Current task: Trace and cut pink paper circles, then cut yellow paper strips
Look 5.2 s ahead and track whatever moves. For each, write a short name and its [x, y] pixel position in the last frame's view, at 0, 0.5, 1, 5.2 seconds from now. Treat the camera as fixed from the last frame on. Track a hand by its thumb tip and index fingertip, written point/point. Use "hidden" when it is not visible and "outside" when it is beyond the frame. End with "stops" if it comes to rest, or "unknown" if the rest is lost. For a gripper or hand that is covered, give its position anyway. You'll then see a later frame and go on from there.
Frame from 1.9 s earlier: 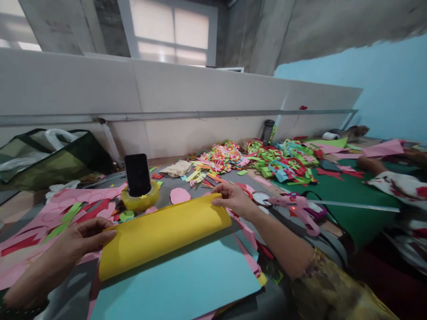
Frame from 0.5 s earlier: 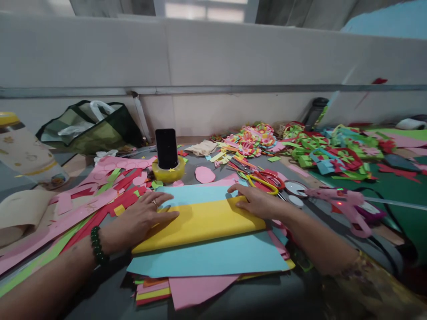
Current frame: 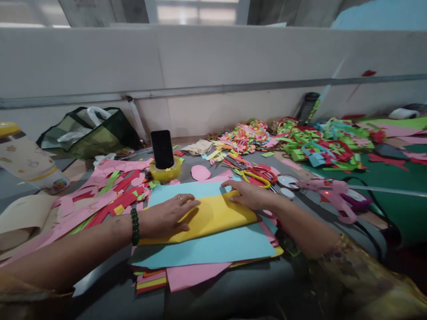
left hand: [192, 226]/[200, 210] [193, 272]/[214, 231] [188, 280]/[213, 233] [161, 160]/[161, 156]
right hand: [232, 199]/[223, 187] [232, 198]/[221, 184] [230, 245]/[228, 245] [176, 146]/[177, 145]

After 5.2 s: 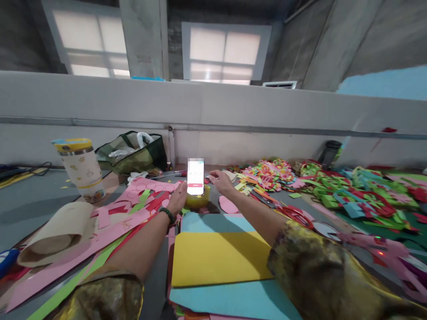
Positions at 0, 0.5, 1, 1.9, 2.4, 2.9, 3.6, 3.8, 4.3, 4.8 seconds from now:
yellow paper sheet: [223, 258] [234, 253] [230, 254] [228, 253] [229, 250] [229, 250] [214, 259] [218, 256] [209, 259] [215, 256]
left hand: [191, 187]/[190, 183] [240, 236]/[236, 243] outside/[232, 282] [206, 308]/[209, 285] [209, 287]/[213, 269] [210, 283]/[216, 272] outside/[249, 275] outside/[229, 280] outside/[196, 286] [222, 291]/[221, 253]
right hand: [206, 176]/[206, 175] [259, 292]/[239, 290] [281, 293]/[261, 292] [307, 286]/[281, 278] [299, 283]/[283, 283] [272, 291]/[257, 293] [279, 297]/[271, 286] [278, 304]/[270, 287] [262, 314]/[259, 304] [351, 270]/[348, 276]

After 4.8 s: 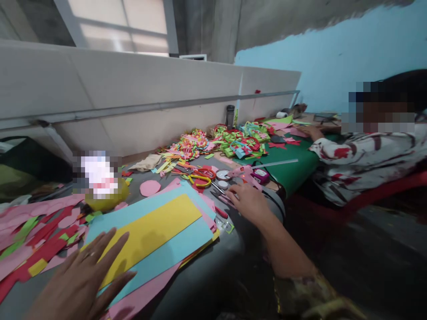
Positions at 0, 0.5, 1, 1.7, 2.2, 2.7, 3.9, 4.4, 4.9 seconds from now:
yellow paper sheet: [147, 235] [153, 223] [148, 222] [147, 221] [148, 220] [146, 220] [142, 228] [133, 231] [125, 240]
slim dark-handled knife: [220, 189] [223, 188] [226, 189] [224, 186] [236, 189] [242, 189] [193, 176] [207, 207] [208, 211]
left hand: [132, 264]/[135, 232] [172, 239]/[158, 211] [167, 238]/[151, 204] [167, 235]/[149, 210] [167, 233]/[148, 205] [166, 231]/[150, 207] [141, 210]/[143, 192] [136, 207]/[134, 189] [159, 221]/[164, 202]
right hand: [228, 191]/[230, 195] [225, 190]/[230, 196] [226, 187]/[232, 192] [227, 186]/[232, 191] [242, 192]/[244, 193] [251, 204]/[251, 202] [193, 177]/[194, 189] [215, 209]/[216, 208] [214, 212]/[213, 209]

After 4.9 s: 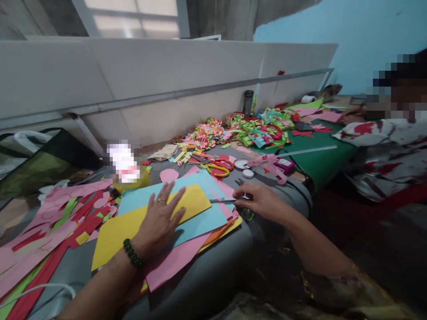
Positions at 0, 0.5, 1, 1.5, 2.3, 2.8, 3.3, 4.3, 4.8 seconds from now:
yellow paper sheet: [152, 222] [152, 223] [152, 220] [153, 219] [156, 223] [163, 216] [166, 212] [167, 211] [163, 216]
slim dark-handled knife: [229, 201] [226, 201] [224, 204] [225, 204] [224, 207] [239, 192] [237, 187] [223, 204] [220, 207]
left hand: [182, 207]/[185, 190] [199, 235]/[200, 206] [202, 238]/[200, 205] [205, 238]/[201, 202] [210, 231]/[203, 201] [204, 207]/[190, 188] [182, 193]/[179, 194] [180, 190]/[179, 182] [186, 221]/[194, 205]
right hand: [235, 201]/[234, 199] [231, 204]/[227, 200] [232, 203]/[230, 202] [232, 203]/[231, 202] [235, 203]/[230, 203] [254, 192]/[249, 191] [251, 190]/[245, 189] [230, 205]/[225, 203] [230, 206]/[221, 205]

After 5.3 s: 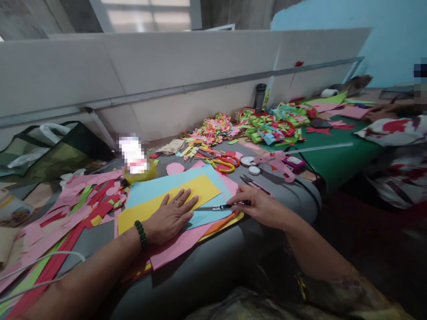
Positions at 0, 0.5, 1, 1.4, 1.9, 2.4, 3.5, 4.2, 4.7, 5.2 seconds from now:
yellow paper sheet: [170, 204] [185, 200] [184, 201] [184, 202] [184, 202] [189, 196] [184, 200] [184, 199] [183, 206] [174, 206]
slim dark-handled knife: [220, 207] [230, 201] [226, 203] [224, 206] [219, 214] [217, 213] [188, 234] [231, 187] [242, 185] [255, 195]
left hand: [192, 213]/[199, 198] [193, 205]/[200, 192] [188, 214]/[196, 198] [188, 213]/[196, 198] [188, 213]/[196, 198] [194, 206]/[199, 192] [176, 212]/[184, 197] [181, 229]/[182, 198] [158, 235]/[165, 223] [156, 226]/[161, 232]
right hand: [233, 206]/[226, 206] [239, 201]/[231, 199] [237, 203]/[229, 202] [234, 206]/[226, 205] [231, 213]/[222, 213] [229, 213]/[221, 213] [203, 232]/[194, 232] [250, 198]/[241, 194] [251, 184]/[248, 187] [200, 214]/[199, 219]

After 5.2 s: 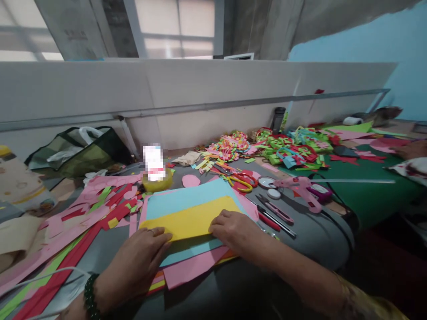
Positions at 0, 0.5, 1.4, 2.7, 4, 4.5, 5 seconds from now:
yellow paper sheet: [190, 221] [188, 224] [181, 221] [178, 210] [181, 205] [184, 202] [186, 202]
left hand: [172, 241]/[173, 248] [169, 234]/[162, 251] [161, 222]/[162, 214] [140, 208]/[138, 210] [141, 211]/[137, 219] [143, 211]/[140, 214] [142, 211]/[134, 214]
right hand: [216, 234]/[214, 240] [213, 228]/[216, 234] [206, 222]/[210, 209] [217, 203]/[221, 200] [223, 181]/[222, 183] stops

